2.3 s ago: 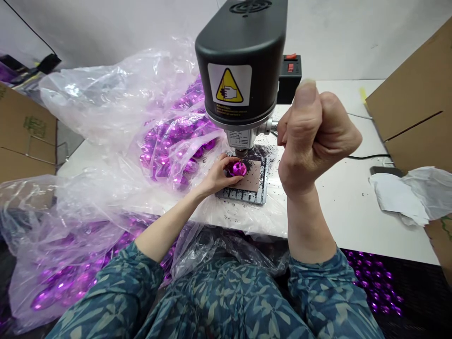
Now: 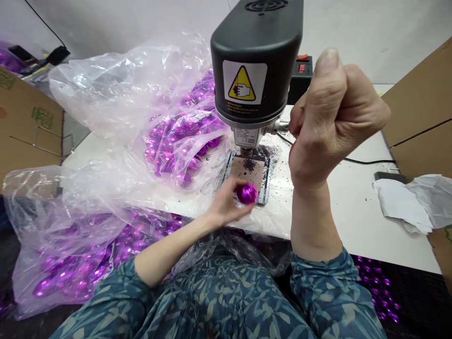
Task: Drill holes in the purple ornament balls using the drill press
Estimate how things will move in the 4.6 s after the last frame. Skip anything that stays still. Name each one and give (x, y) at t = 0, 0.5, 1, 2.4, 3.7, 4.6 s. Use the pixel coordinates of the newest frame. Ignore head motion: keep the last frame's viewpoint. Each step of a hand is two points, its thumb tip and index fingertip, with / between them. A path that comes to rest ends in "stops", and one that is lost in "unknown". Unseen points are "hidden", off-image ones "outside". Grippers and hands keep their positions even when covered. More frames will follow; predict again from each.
purple ornament ball: hidden hidden hidden (242, 166) (248, 170) (251, 248)
left hand: (252, 207)/(248, 190) (244, 232)/(246, 229) (209, 151)/(211, 142) (246, 167)/(243, 157) (250, 177)/(246, 162) (246, 267)/(256, 259)
right hand: (322, 52)/(313, 123) (320, 59)/(309, 126) (323, 63)/(306, 130) (325, 76)/(303, 139) (291, 153)/(292, 181) (321, 68)/(314, 129)

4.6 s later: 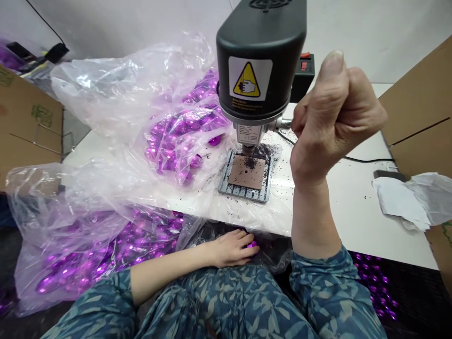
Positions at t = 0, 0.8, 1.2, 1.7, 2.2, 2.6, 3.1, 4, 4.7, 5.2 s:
purple ornament ball: hidden (217, 141) (231, 163) (244, 166) (247, 168) (250, 168) (249, 167) (249, 167) (252, 241) hidden
left hand: (247, 264)/(258, 257) (225, 139)/(222, 139) (233, 162)/(230, 150) (249, 173)/(243, 157) (251, 176)/(247, 160) (255, 176)/(250, 160) (254, 175)/(245, 162) (255, 174)/(244, 161) (246, 235)/(253, 230) unknown
right hand: (329, 66)/(318, 126) (327, 70)/(313, 139) (325, 74)/(313, 140) (325, 82)/(307, 140) (325, 82)/(311, 142) (319, 92)/(304, 149) (300, 138)/(298, 171) (309, 106)/(296, 152) (329, 50)/(321, 119) (339, 45)/(310, 123)

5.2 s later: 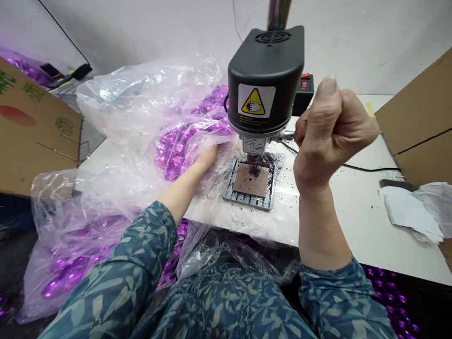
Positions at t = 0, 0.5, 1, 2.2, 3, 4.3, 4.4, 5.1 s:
purple ornament ball: hidden (217, 153) (236, 169) (247, 173) (253, 176) (248, 183) (252, 201) hidden
right hand: (329, 80)/(310, 137) (328, 82)/(315, 139) (330, 86)/(314, 141) (320, 93)/(309, 139) (317, 103)/(304, 154) (320, 94)/(310, 141) (319, 94)/(313, 139) (322, 90)/(311, 147)

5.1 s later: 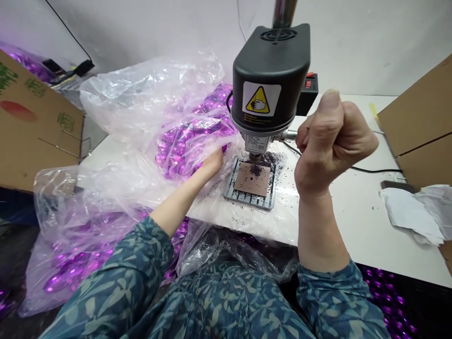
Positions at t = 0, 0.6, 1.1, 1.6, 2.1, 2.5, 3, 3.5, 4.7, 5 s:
purple ornament ball: hidden (240, 163) (240, 167) (235, 168) (247, 169) (251, 172) (254, 174) (254, 175) (254, 198) (262, 253)
right hand: (330, 89)/(315, 146) (330, 99)/(314, 151) (329, 101)/(313, 151) (328, 102)/(316, 151) (324, 103)/(315, 152) (325, 107)/(317, 153) (322, 109)/(315, 156) (308, 142)/(301, 176) (381, 56)/(329, 113) (375, 68)/(328, 115)

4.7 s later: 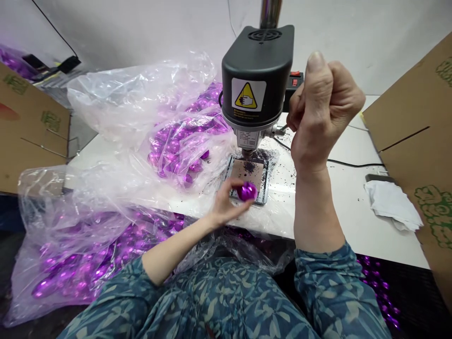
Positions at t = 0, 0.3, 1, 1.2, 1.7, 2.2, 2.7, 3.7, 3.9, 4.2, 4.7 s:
drill press feed lever: (282, 128) (280, 130) (281, 126) (281, 125) (282, 126) (283, 127) (283, 128) (281, 132) (281, 134) (281, 136) (279, 143)
purple ornament ball: (247, 192) (257, 246) hidden hidden hidden hidden hidden hidden hidden hidden hidden
purple ornament ball: hidden hidden hidden (214, 154) (230, 165) (237, 164) (245, 167) (248, 170) stops
left hand: (253, 204)/(246, 189) (256, 260)/(263, 251) (211, 157)/(214, 150) (215, 160)/(218, 151) (232, 170)/(229, 156) (238, 166)/(233, 157) (246, 174)/(241, 160) (253, 178)/(244, 165) stops
right hand: (343, 53)/(311, 106) (339, 63)/(310, 109) (317, 56)/(306, 112) (317, 58)/(306, 113) (320, 57)/(307, 114) (313, 67)/(307, 118) (312, 71)/(308, 119) (292, 131)/(290, 165) (289, 141)/(289, 171) (283, 153)/(289, 179) (275, 162)/(285, 185)

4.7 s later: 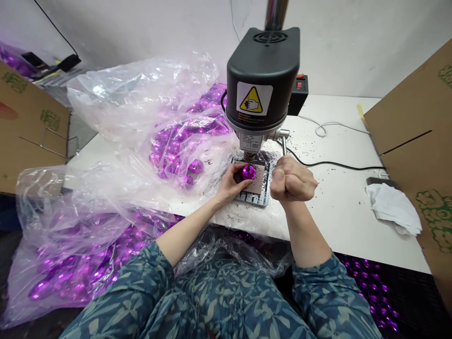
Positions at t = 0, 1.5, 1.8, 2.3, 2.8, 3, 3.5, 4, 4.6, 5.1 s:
drill press feed lever: (284, 147) (284, 132) (285, 133) (287, 134) (287, 133) (287, 134) (284, 138) (285, 142) (283, 134) (283, 135)
purple ornament ball: hidden hidden (206, 154) (238, 164) (247, 170) (249, 173) (249, 173) (249, 172) (248, 173) (258, 244)
right hand: (279, 166)/(289, 190) (316, 87)/(313, 135) (316, 90)/(311, 138) (317, 93)/(311, 139) (317, 99)/(309, 138) (318, 97)/(308, 141) (297, 143)/(294, 173) (285, 161)/(292, 184) (307, 113)/(299, 152) (317, 77)/(314, 127)

